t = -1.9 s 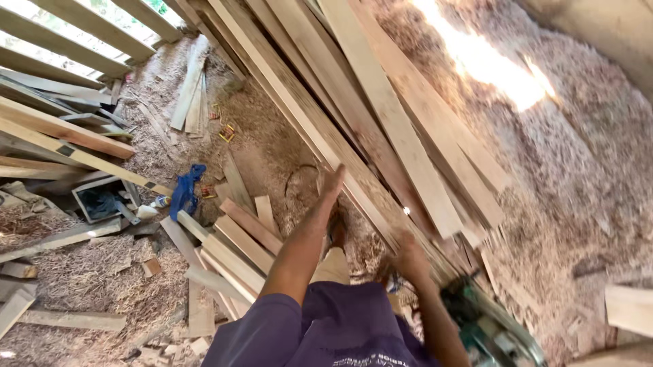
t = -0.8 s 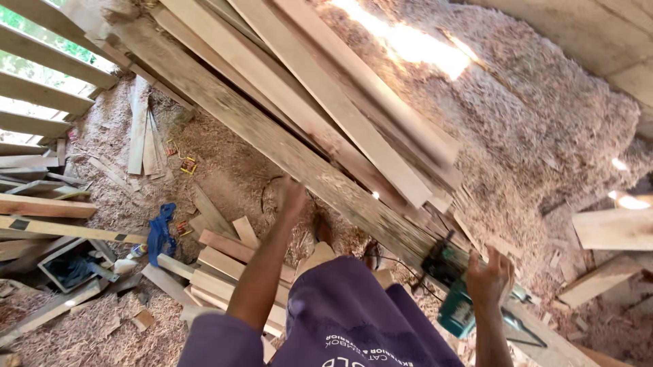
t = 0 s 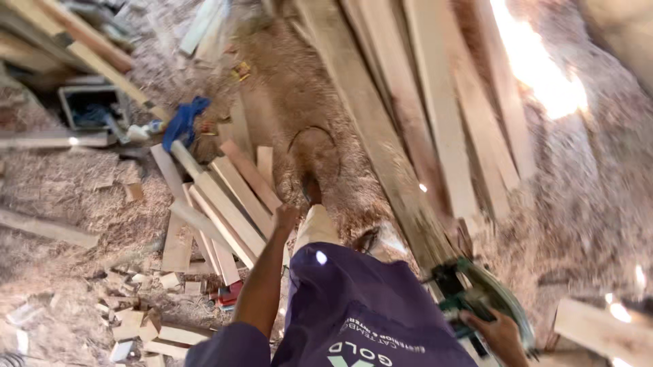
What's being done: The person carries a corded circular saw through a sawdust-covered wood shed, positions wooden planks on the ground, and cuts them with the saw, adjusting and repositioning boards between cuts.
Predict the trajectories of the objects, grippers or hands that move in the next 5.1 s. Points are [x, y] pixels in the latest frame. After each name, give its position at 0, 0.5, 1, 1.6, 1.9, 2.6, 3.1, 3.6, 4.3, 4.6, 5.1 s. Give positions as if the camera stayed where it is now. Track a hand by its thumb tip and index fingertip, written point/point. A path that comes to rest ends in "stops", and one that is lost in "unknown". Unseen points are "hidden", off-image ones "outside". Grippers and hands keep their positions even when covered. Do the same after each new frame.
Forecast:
green circular saw: [477, 304] [423, 183] [335, 79] outside outside outside outside outside outside outside outside
left hand: [302, 195]/[305, 199] [270, 133]/[269, 142] [295, 80]/[289, 81] [281, 10]/[279, 21] outside outside outside outside outside outside outside
right hand: [464, 314]/[467, 306] [431, 191]/[439, 197] [310, 89]/[335, 87] outside outside outside outside outside outside outside outside

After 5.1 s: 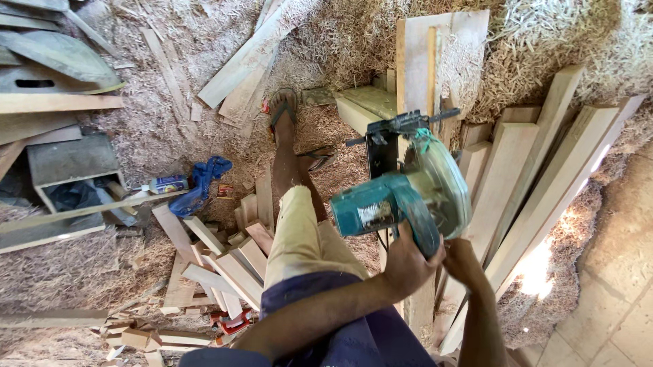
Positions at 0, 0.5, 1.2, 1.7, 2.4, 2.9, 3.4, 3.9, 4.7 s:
green circular saw: [408, 189] [413, 196] [410, 196] [393, 180] [379, 176] [376, 177] [374, 177] [384, 185] [397, 291]
left hand: [443, 243]/[418, 222] [454, 261]/[427, 235] [451, 258]/[424, 233] [423, 227]/[403, 207] [400, 203]/[380, 186] [389, 198]/[367, 176] [386, 198]/[357, 178] [345, 179]/[338, 170] [367, 237]/[354, 234]
right hand: [433, 248]/[430, 245] [441, 267]/[446, 267] [438, 255]/[437, 246] [491, 219]/[486, 203] [415, 208]/[400, 215] [414, 228]/[406, 220] [402, 231]/[405, 225] [364, 219]/[372, 195] [385, 345]/[395, 322]

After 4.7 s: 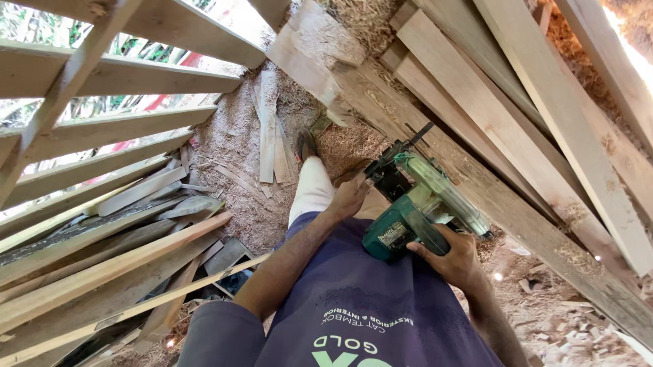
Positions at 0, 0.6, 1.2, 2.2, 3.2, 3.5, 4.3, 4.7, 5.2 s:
green circular saw: [418, 204] [414, 193] [365, 180] [350, 169] [342, 170] [344, 169] [338, 163] [385, 185] [388, 183]
left hand: [371, 180]/[367, 185] [368, 169]/[366, 178] [317, 166]/[314, 181] [301, 155]/[303, 167] [293, 157]/[295, 166] [295, 158]/[297, 168] [288, 151]/[290, 161] [334, 169]/[334, 176] [340, 165]/[340, 174]
right hand: [411, 249]/[422, 229] [403, 235]/[415, 215] [348, 211]/[363, 196] [329, 197]/[346, 188] [319, 201]/[337, 191] [323, 201]/[337, 191] [315, 194]/[331, 185] [367, 212]/[379, 201] [371, 211]/[384, 202]

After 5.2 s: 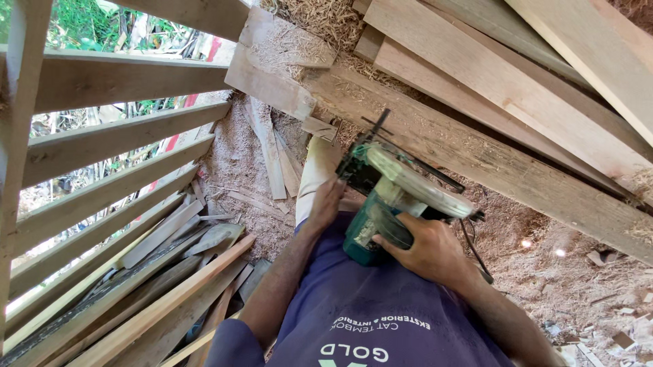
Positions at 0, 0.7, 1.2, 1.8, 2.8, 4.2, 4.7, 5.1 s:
green circular saw: [398, 196] [355, 186] [338, 187] [351, 184] [422, 187] [413, 182] [396, 178] [379, 180]
left hand: [341, 180]/[345, 189] [300, 180]/[302, 194] [285, 180]/[288, 194] [293, 176]/[295, 189] [366, 175]/[366, 184] [366, 168]/[362, 160] [350, 154]/[357, 173] [337, 169]/[324, 169]
right hand: [377, 242]/[393, 226] [329, 236]/[347, 214] [313, 236]/[330, 217] [328, 231]/[343, 212] [405, 236]/[421, 224] [389, 233]/[405, 215] [378, 228]/[390, 207] [365, 229]/[377, 213]

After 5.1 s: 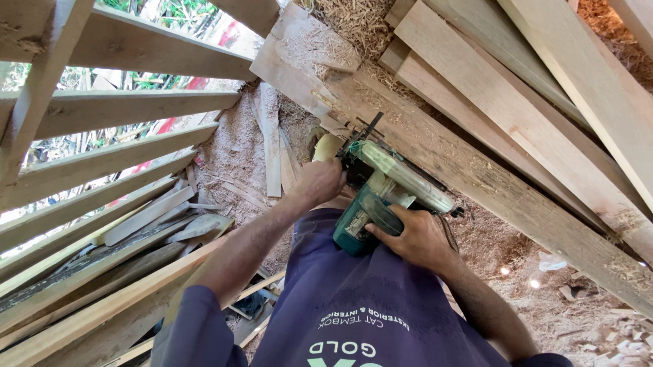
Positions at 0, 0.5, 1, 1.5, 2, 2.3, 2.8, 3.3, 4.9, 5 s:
green circular saw: [386, 189] [373, 190] [363, 186] [352, 183] [336, 184] [329, 191] [324, 188] [320, 183] [407, 225] [426, 236]
left hand: [345, 174]/[331, 172] [329, 167]/[323, 191] [319, 161]/[312, 185] [306, 159]/[298, 181] [289, 164]/[284, 187] [280, 173]/[279, 187] [273, 166]/[273, 186] [271, 162]/[270, 179] [357, 180]/[357, 183] [382, 194]/[380, 193]
right hand: [370, 232]/[382, 219] [358, 228]/[371, 217] [346, 221]/[360, 209] [332, 218]/[349, 206] [317, 227]/[332, 210] [310, 234]/[324, 212] [303, 234]/[317, 211] [297, 228]/[313, 210] [389, 264]/[404, 249] [409, 273]/[423, 262]

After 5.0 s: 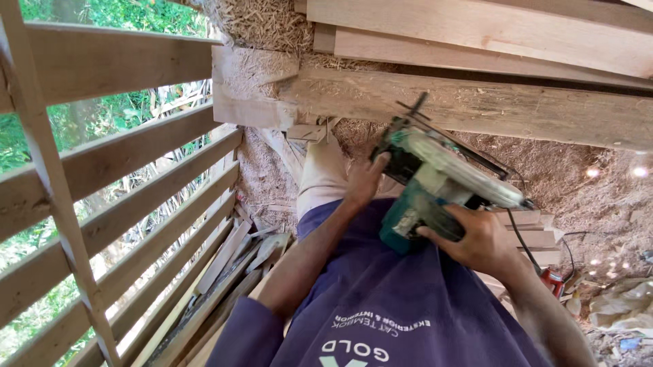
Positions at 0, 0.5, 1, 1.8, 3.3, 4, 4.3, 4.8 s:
green circular saw: [437, 186] [389, 170] [354, 162] [319, 158] [479, 182] [471, 194] [442, 171] [367, 161]
left hand: [382, 160]/[383, 158] [336, 158]/[337, 180] [315, 155]/[323, 176] [283, 153]/[293, 177] [307, 104]/[313, 123] [301, 133]/[310, 114] [299, 131]/[301, 109] [327, 157]/[327, 160]
right hand: [419, 236]/[434, 217] [371, 221]/[385, 197] [341, 210]/[357, 188] [303, 207]/[321, 186] [460, 226]/[477, 222] [456, 235]/[476, 220] [427, 223]/[445, 204] [355, 215]/[369, 188]

